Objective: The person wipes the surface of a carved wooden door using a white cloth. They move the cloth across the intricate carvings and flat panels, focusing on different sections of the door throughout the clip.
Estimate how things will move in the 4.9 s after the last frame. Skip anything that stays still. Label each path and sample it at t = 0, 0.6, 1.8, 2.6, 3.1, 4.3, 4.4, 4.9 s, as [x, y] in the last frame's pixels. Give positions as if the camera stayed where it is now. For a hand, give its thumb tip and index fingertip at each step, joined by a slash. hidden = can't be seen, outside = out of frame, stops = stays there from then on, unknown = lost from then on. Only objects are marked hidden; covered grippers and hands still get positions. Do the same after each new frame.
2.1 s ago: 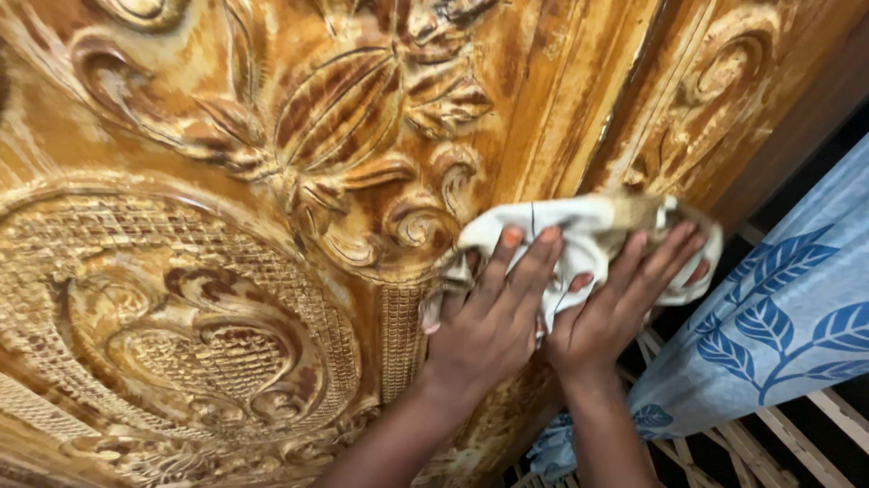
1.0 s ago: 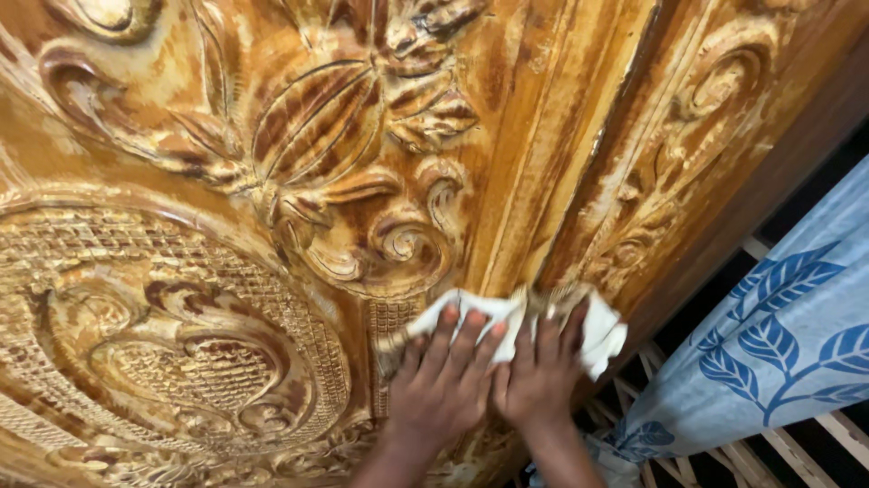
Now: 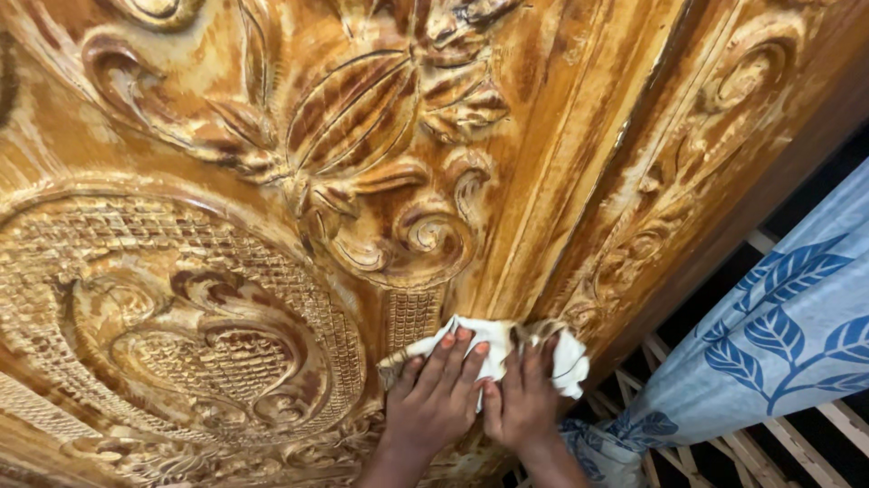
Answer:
white patterned cloth: [494, 346] [536, 237] [512, 325] [514, 308] [543, 331] [524, 288] [513, 317] [528, 283]
left hand: [478, 376]/[479, 335] [501, 299]/[512, 243] [489, 377]/[495, 336] [487, 355]/[490, 312] [507, 368]/[522, 323] [492, 334]/[504, 288] [487, 359]/[495, 315] [513, 330]/[516, 277]
right hand: [491, 379]/[516, 340] [527, 298]/[557, 244] [523, 342]/[537, 295] [519, 334]/[554, 291] [546, 351]/[601, 321] [521, 323]/[562, 279] [509, 350]/[546, 308] [516, 328]/[541, 279]

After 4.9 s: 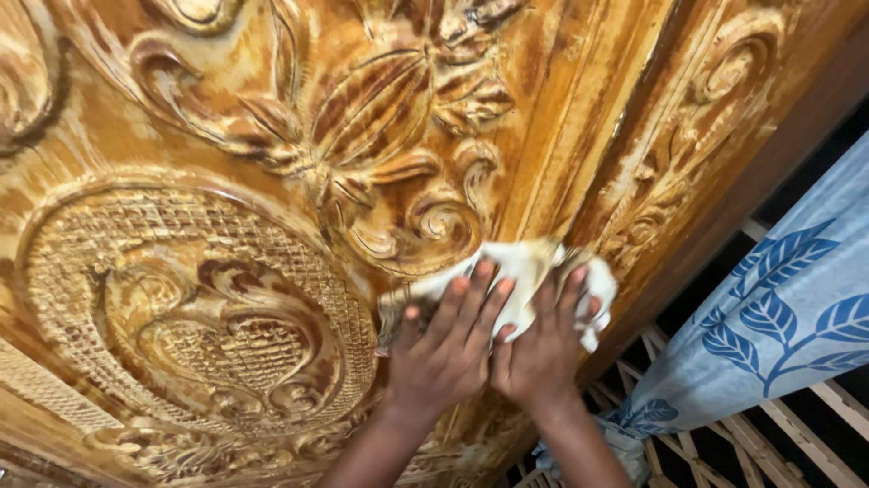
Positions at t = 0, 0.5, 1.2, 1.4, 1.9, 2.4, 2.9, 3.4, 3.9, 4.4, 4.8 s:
white patterned cloth: [516, 279] [489, 338] [501, 259] [490, 323] [494, 282] [490, 322] [540, 205] [504, 289] [492, 341] [580, 183] [511, 355]
left hand: [502, 326]/[503, 274] [478, 376]/[481, 329] [466, 313]/[478, 270] [484, 374]/[496, 337] [476, 329]/[484, 280] [479, 361]/[481, 316] [506, 268]/[522, 216] [478, 337]/[491, 293] [469, 376]/[487, 334] [557, 248]/[576, 183] [487, 381]/[506, 344]
right hand: [506, 325]/[530, 276] [477, 374]/[498, 332] [488, 309]/[519, 262] [477, 367]/[506, 321] [478, 333]/[517, 284] [482, 357]/[529, 312] [548, 238]/[578, 182] [510, 319]/[537, 274] [496, 361]/[533, 329] [576, 244]/[615, 183] [507, 375]/[544, 343]

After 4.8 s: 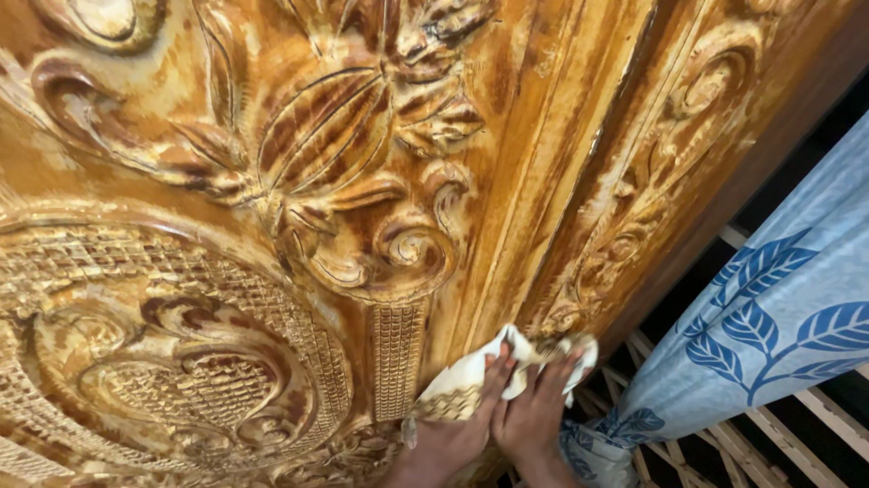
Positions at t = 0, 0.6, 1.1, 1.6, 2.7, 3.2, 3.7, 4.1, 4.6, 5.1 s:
white patterned cloth: [509, 367] [580, 181] [517, 290] [474, 362] [502, 310] [505, 338] [562, 306] [601, 294] [572, 298] [532, 355]
left hand: [486, 397]/[504, 358] [551, 254]/[584, 190] [504, 339]/[504, 290] [467, 400]/[471, 362] [536, 399]/[557, 345] [468, 348]/[507, 334] [553, 308]/[575, 268] [576, 292]/[621, 252] [558, 339]/[572, 283] [523, 392]/[523, 349]
right hand: [505, 388]/[542, 352] [561, 253]/[641, 191] [516, 326]/[548, 285] [472, 393]/[486, 350] [474, 357]/[498, 306] [553, 397]/[542, 375] [633, 348]/[615, 316] [611, 309]/[640, 262] [570, 337]/[571, 289] [537, 383]/[558, 344]

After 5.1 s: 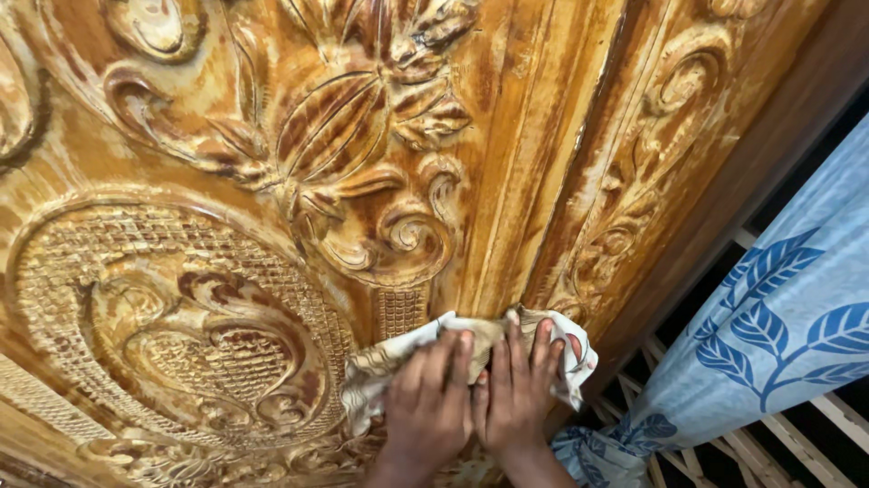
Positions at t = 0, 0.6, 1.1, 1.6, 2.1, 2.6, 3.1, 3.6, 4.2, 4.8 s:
white patterned cloth: [475, 350] [530, 168] [503, 330] [508, 257] [520, 259] [480, 378] [510, 167] [469, 364] [520, 229] [538, 346]
left hand: [461, 382]/[461, 342] [524, 198]/[536, 121] [490, 363]/[497, 320] [503, 280]/[516, 225] [512, 287]/[520, 223] [460, 411]/[470, 367] [503, 195]/[522, 123] [458, 393]/[465, 349] [512, 255]/[524, 185] [516, 364]/[524, 319]
right hand: [482, 378]/[502, 342] [542, 200]/[579, 122] [502, 360]/[518, 320] [513, 280]/[539, 232] [519, 283]/[547, 228] [473, 400]/[488, 363] [536, 192]/[566, 125] [466, 388]/[485, 349] [542, 241]/[564, 181] [546, 345]/[554, 305]

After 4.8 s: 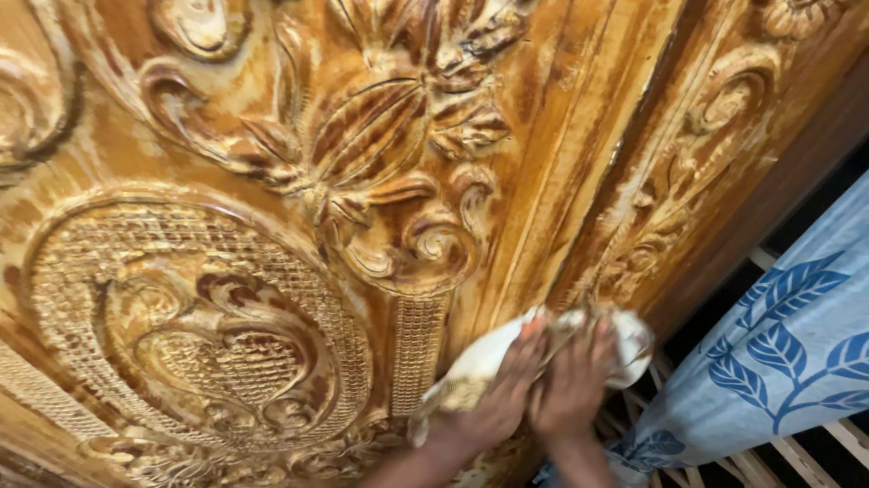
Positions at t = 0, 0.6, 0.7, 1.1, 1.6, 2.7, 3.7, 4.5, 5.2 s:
white patterned cloth: [543, 359] [647, 153] [647, 110] [553, 297] [490, 366] [465, 318] [464, 149] [449, 350] [565, 187]
left hand: [520, 377]/[531, 332] [587, 176]/[671, 122] [618, 153]/[668, 72] [545, 331]/[560, 281] [484, 392]/[501, 355] [439, 348]/[446, 301] [446, 169]/[457, 89] [444, 375]/[450, 327] [563, 207]/[585, 131]
right hand: [550, 358]/[560, 319] [649, 175]/[707, 104] [668, 140]/[720, 59] [572, 308]/[596, 269] [494, 383]/[518, 352] [465, 351]/[481, 312] [506, 146]/[511, 74] [475, 365]/[498, 334] [592, 197]/[623, 132]

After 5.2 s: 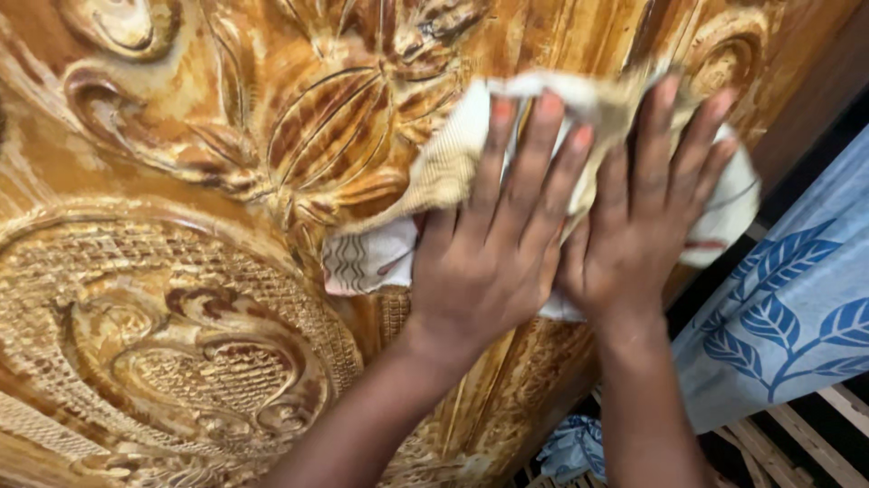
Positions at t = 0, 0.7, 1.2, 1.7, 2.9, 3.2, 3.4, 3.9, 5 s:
white patterned cloth: [557, 183] [520, 333] [595, 153] [516, 340] [561, 255] [513, 360] [501, 359] [580, 143] [558, 236]
left hand: [555, 204]/[576, 125] [498, 356]/[503, 312] [585, 165]/[595, 82] [510, 368]/[515, 322] [544, 288]/[555, 229] [497, 388]/[506, 345] [494, 384]/[502, 340] [571, 170]/[569, 85] [549, 254]/[571, 197]
right hand: [584, 192]/[615, 125] [537, 347]/[572, 307] [622, 150]/[649, 86] [523, 355]/[538, 320] [557, 278]/[580, 229] [511, 372]/[529, 343] [504, 370]/[523, 337] [582, 164]/[627, 81] [543, 263]/[601, 230]

